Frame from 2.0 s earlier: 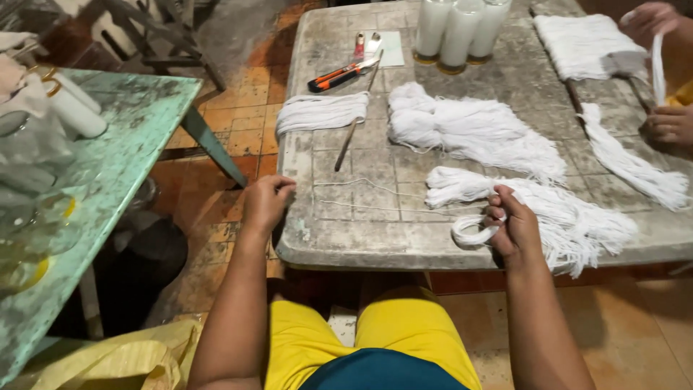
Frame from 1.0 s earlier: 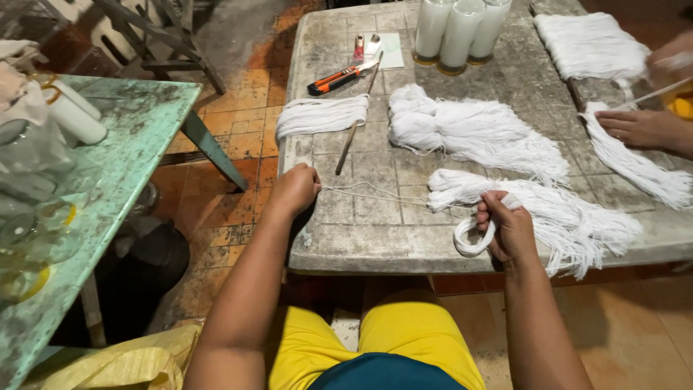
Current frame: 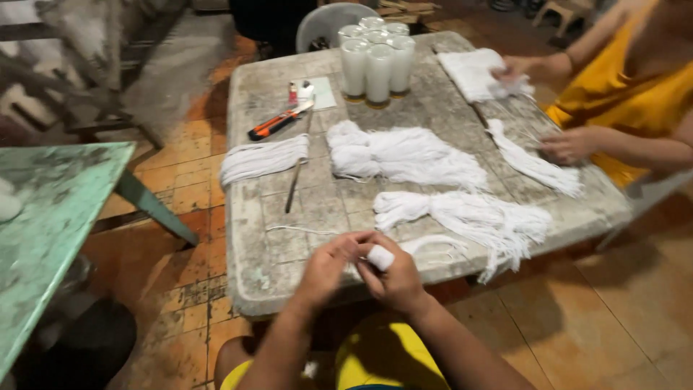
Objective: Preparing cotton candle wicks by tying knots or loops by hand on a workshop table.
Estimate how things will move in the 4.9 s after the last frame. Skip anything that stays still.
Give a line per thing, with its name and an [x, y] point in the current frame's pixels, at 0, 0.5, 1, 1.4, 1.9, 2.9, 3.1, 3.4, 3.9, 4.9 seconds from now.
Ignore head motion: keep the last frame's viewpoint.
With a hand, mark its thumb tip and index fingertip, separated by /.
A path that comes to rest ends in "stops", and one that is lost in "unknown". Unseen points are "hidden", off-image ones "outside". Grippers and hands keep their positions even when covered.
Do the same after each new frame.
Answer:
small hank of white looped wicks: [384, 257] [391, 266] [373, 276] [388, 261] [395, 260] [391, 282] [412, 265] [588, 218] [417, 209] [408, 213]
single white cotton wick strand: [330, 233] [312, 246] [308, 243] [296, 257] [310, 257] [320, 265] [324, 268] hidden hidden hidden
left hand: [354, 241]/[369, 233] [352, 268]/[348, 269] [353, 264]/[352, 262] [351, 262]/[349, 260] [355, 263]/[353, 260] [382, 268]/[383, 267] [386, 276]/[388, 272] [364, 241]/[364, 245] [375, 211]/[371, 215] [374, 213]/[371, 215]
right hand: [352, 259]/[352, 254] [360, 265]/[358, 266] [355, 265]/[347, 270] [361, 259]/[361, 259] [363, 262]/[363, 260] [376, 315]/[375, 312] [433, 249]/[421, 247] [592, 190]/[598, 184] [394, 212]/[392, 201] [389, 222]/[389, 210]

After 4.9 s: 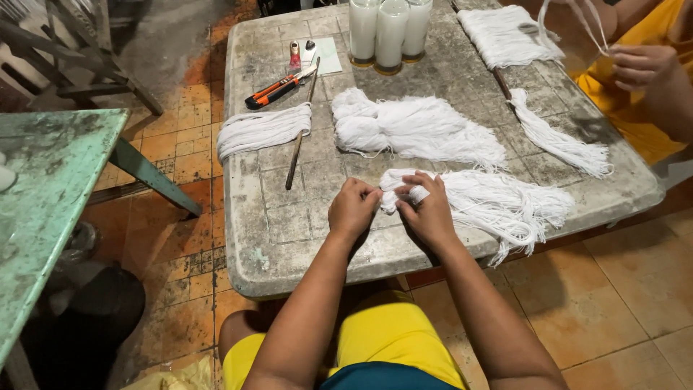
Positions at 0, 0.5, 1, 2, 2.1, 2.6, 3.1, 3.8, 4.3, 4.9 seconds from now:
small hank of white looped wicks: [418, 194] [420, 195] [419, 192] [419, 192] [418, 191] [440, 207] [397, 221] [431, 224] [434, 227] [436, 219]
single white cotton wick strand: hidden hidden hidden hidden [372, 187] [271, 199] [360, 220] [358, 258] [320, 212] [323, 210]
left hand: [382, 194]/[378, 196] [379, 192]/[376, 197] [372, 202]/[383, 204] [375, 193]/[375, 193] [362, 197]/[363, 189] [143, 194]/[141, 194] [356, 218]/[356, 212] [297, 293]/[291, 289] [274, 273]/[274, 271] [263, 219]/[256, 216]
right hand: [398, 203]/[397, 191] [397, 204]/[395, 188] [397, 202]/[397, 189] [391, 209]/[396, 186] [392, 209]/[398, 182] [403, 202]/[407, 186] [370, 221]/[372, 218] [444, 185]/[441, 186] [447, 186]/[449, 188] [446, 192]/[441, 192]

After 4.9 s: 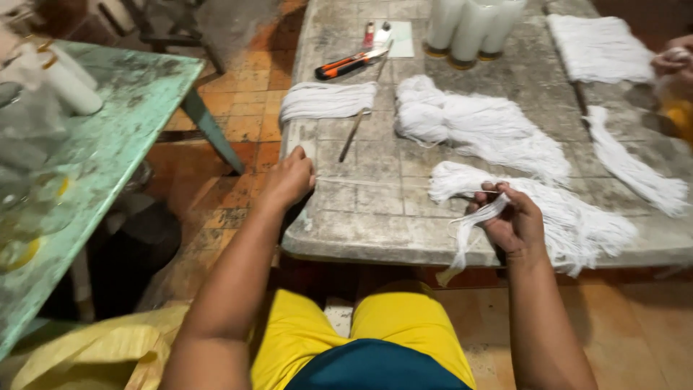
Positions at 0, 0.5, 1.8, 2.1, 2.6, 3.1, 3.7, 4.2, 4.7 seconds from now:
small hank of white looped wicks: [484, 214] [510, 209] [444, 231] [450, 231] [449, 233] [464, 244] [498, 189] [474, 190] [472, 189]
single white cotton wick strand: [374, 184] [369, 204] [369, 223] [361, 229] [378, 225] [361, 232] hidden hidden hidden
single white cotton wick strand: hidden hidden hidden hidden hidden hidden hidden [433, 187] [364, 158]
left hand: [314, 181]/[308, 177] [310, 181]/[305, 177] [406, 221]/[405, 215] [413, 230]/[410, 227] [415, 224]/[414, 219] [425, 234]/[428, 231] [431, 188]/[425, 187] [433, 186]/[427, 184] [266, 141]/[272, 145]
right hand: [502, 190]/[496, 189] [473, 204]/[472, 207] [413, 226]/[413, 225] [420, 221]/[421, 219] [446, 214]/[437, 224] [481, 215]/[472, 213] [470, 183]/[475, 168] [449, 193]/[454, 172] [446, 194]/[456, 171]

